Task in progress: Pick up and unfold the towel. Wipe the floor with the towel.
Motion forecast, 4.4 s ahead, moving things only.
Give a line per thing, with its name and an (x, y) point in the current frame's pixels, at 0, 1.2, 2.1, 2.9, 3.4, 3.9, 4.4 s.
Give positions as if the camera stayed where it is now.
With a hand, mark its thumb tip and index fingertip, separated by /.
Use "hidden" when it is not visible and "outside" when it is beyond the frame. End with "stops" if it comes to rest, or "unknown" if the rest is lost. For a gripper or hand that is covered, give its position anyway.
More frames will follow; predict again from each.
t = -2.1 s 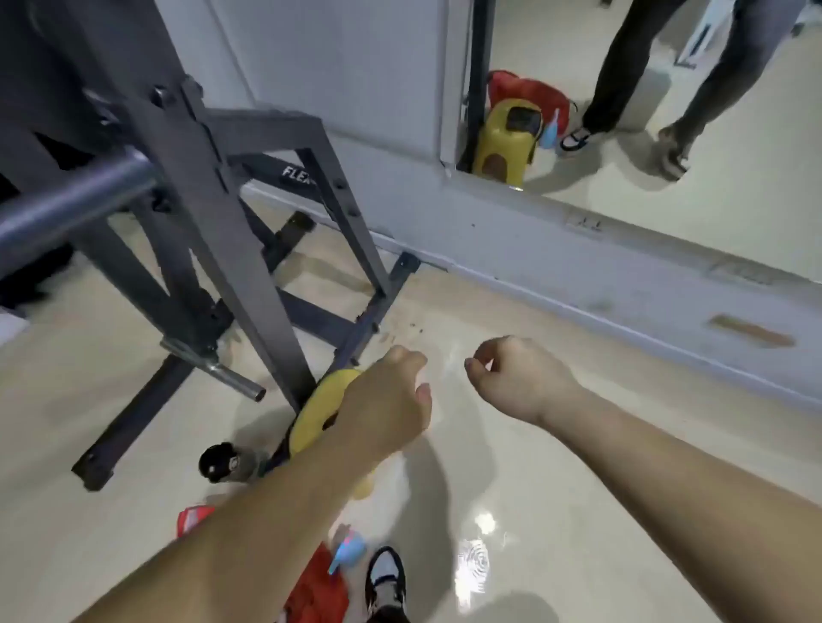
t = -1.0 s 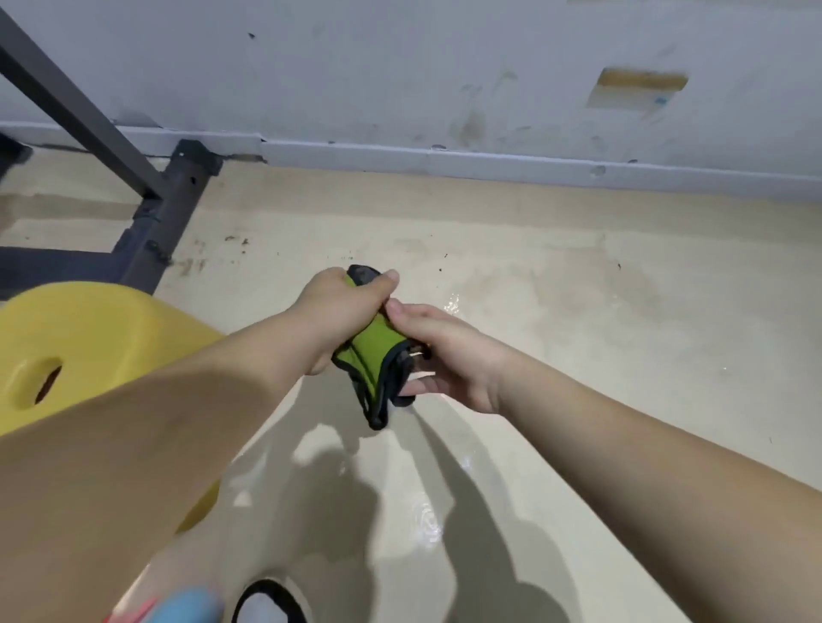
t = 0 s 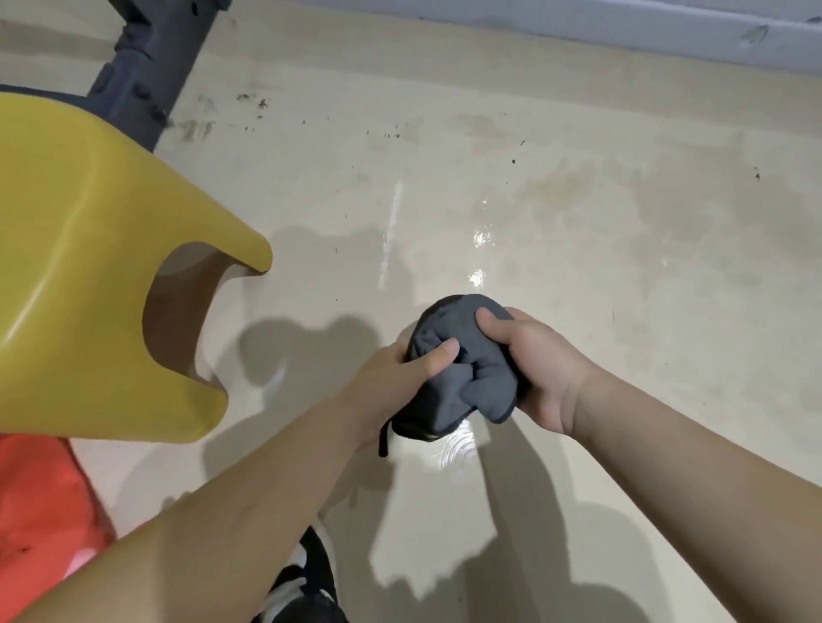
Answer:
grey and green towel: (459, 367) (427, 376) (455, 545) (384, 365) (398, 228) (421, 205) (391, 203)
left hand: (459, 345)/(454, 350) (359, 343)/(346, 347) (444, 585)/(489, 543) (409, 384)/(413, 327) (434, 224)/(416, 191) (450, 205)/(448, 173) (419, 217)/(411, 176)
right hand: (476, 314)/(464, 318) (494, 337)/(493, 323) (561, 429)/(556, 416) (473, 356)/(473, 339) (487, 253)/(507, 227) (488, 263)/(511, 233) (411, 239)/(414, 202)

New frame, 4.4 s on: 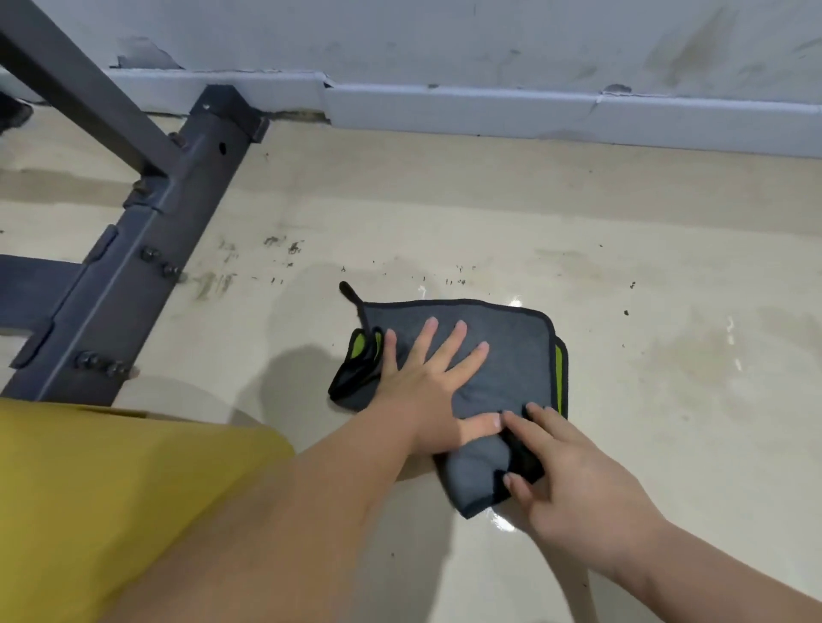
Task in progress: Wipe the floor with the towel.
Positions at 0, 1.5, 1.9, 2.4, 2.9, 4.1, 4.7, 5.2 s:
grey and green towel: (460, 385) (393, 294) (320, 226) (486, 255) (347, 300) (483, 380) (598, 413) (588, 228)
left hand: (506, 415)/(485, 341) (419, 297)/(415, 257) (356, 209)/(328, 195) (494, 266)/(503, 241) (390, 292)/(359, 263) (540, 379)/(499, 339) (639, 431)/(595, 366) (652, 225)/(605, 198)
right hand: (504, 468)/(501, 399) (466, 417)/(475, 298) (474, 410)/(490, 302) (470, 409)/(491, 302) (464, 412)/(479, 309) (643, 399)/(630, 366) (751, 354)/(721, 339) (793, 360)/(777, 349)

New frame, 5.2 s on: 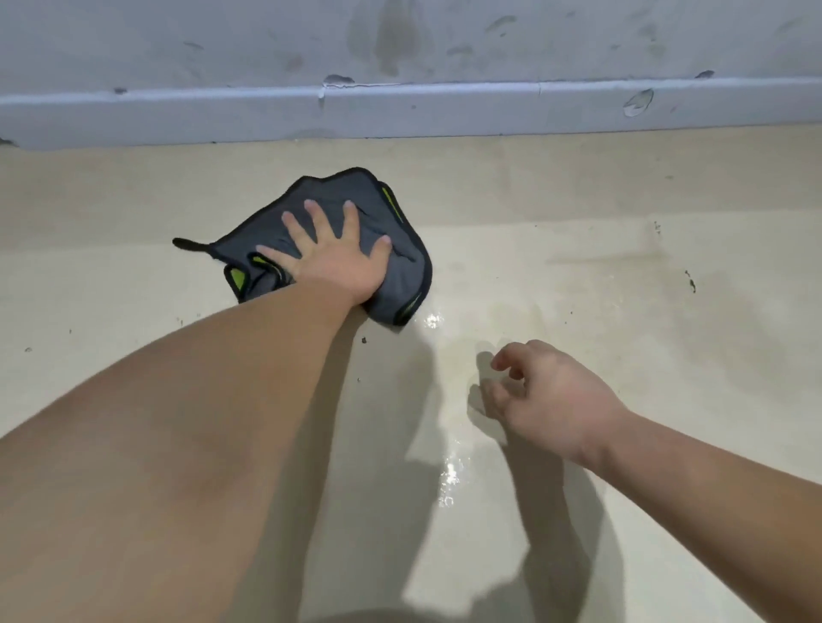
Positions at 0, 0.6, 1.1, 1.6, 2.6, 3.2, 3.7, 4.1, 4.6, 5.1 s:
grey and green towel: (331, 247) (337, 325) (468, 562) (354, 545) (337, 403) (387, 230) (484, 360) (565, 356) (530, 468) (552, 264)
left hand: (388, 238)/(351, 208) (372, 325)/(366, 279) outside/(504, 561) (421, 571)/(392, 491) (381, 421)/(370, 355) (439, 232)/(417, 195) (447, 373)/(460, 375) (449, 340)/(448, 295) (435, 331)/(446, 287) (444, 376)/(416, 278)
right hand: (491, 378)/(492, 361) (492, 431)/(500, 410) (518, 454)/(519, 448) (477, 482)/(471, 479) (455, 394)/(451, 371) (443, 378)/(457, 361) (461, 337)/(464, 305) (495, 368)/(561, 305) (512, 539)/(496, 417) (492, 245)/(559, 214)

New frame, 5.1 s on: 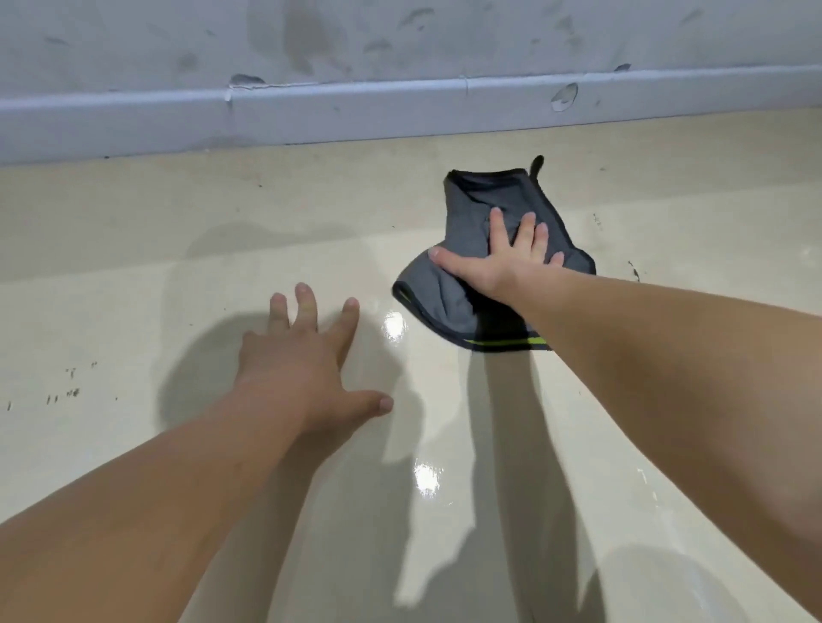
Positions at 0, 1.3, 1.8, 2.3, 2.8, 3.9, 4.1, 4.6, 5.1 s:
grey and green towel: (495, 263) (510, 504) (625, 443) (620, 476) outside outside outside outside outside
left hand: (392, 397)/(352, 292) (381, 396)/(356, 295) (536, 503)/(544, 430) outside outside outside outside outside outside
right hand: (430, 249)/(497, 212) (487, 613)/(475, 481) (541, 450)/(579, 371) (559, 563)/(549, 431) outside outside outside outside outside

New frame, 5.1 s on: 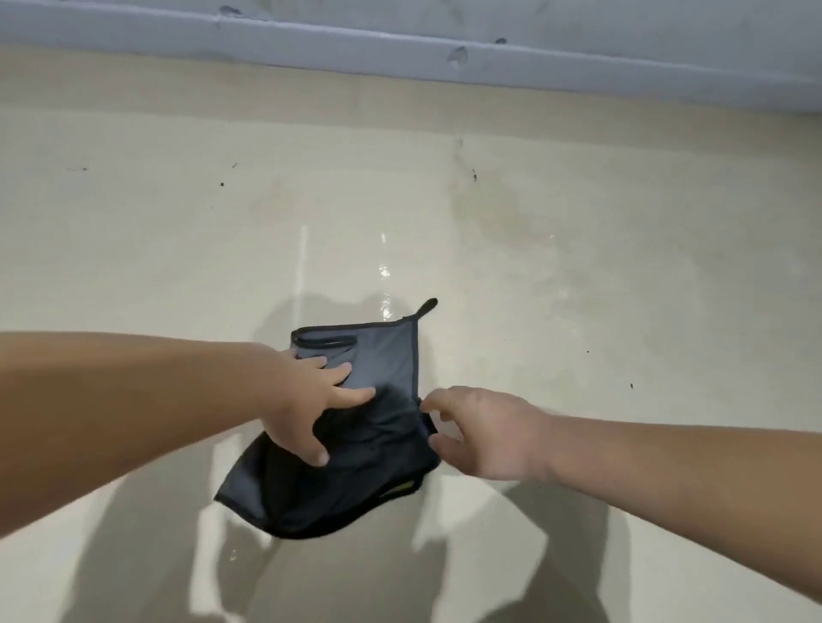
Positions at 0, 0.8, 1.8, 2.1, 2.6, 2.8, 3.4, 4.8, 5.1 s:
grey and green towel: (344, 430) (552, 470) (594, 451) (658, 382) (558, 375) (564, 377) (471, 327) (466, 194) (454, 246)
left hand: (334, 450)/(375, 381) (576, 500)/(585, 450) (553, 426)/(560, 419) (584, 416)/(574, 424) (539, 396)/(535, 387) (563, 415)/(599, 390) (492, 351)/(515, 313) (504, 224)/(505, 193) (457, 263)/(474, 237)
right hand: (434, 436)/(425, 412) (596, 430)/(595, 423) (555, 460)/(587, 397) (624, 362)/(666, 344) (548, 389)/(535, 341) (634, 352)/(620, 335) (563, 266)/(567, 255) (504, 261)/(527, 214) (539, 213)/(538, 201)

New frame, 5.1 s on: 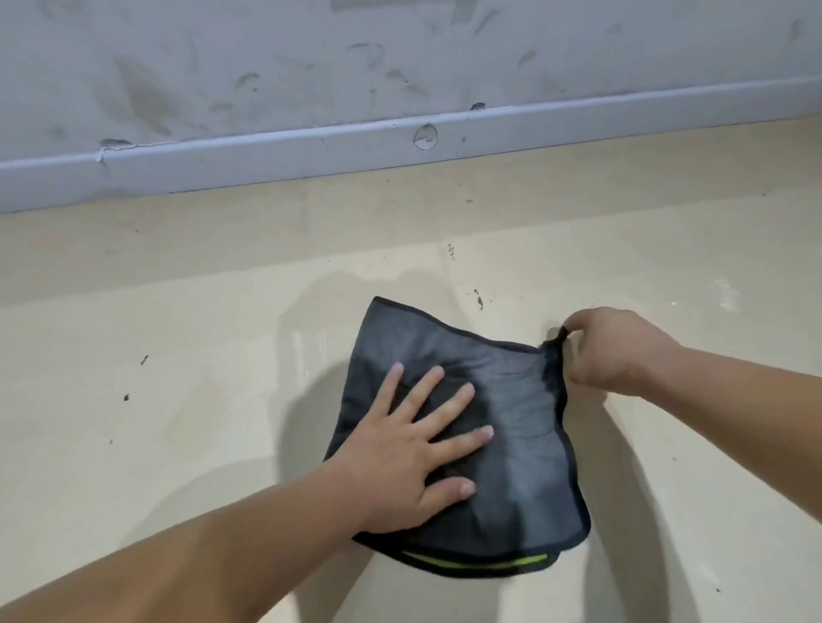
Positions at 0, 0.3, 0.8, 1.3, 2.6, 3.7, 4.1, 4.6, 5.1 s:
grey and green towel: (460, 443) (452, 412) (419, 247) (446, 279) outside outside outside outside outside
left hand: (471, 482)/(486, 418) (485, 388)/(425, 315) (443, 218)/(409, 190) (472, 267)/(464, 235) outside outside outside outside outside
right hand: (576, 365)/(566, 331) (520, 340)/(513, 317) (510, 374)/(515, 289) (510, 361)/(521, 285) outside outside outside outside outside

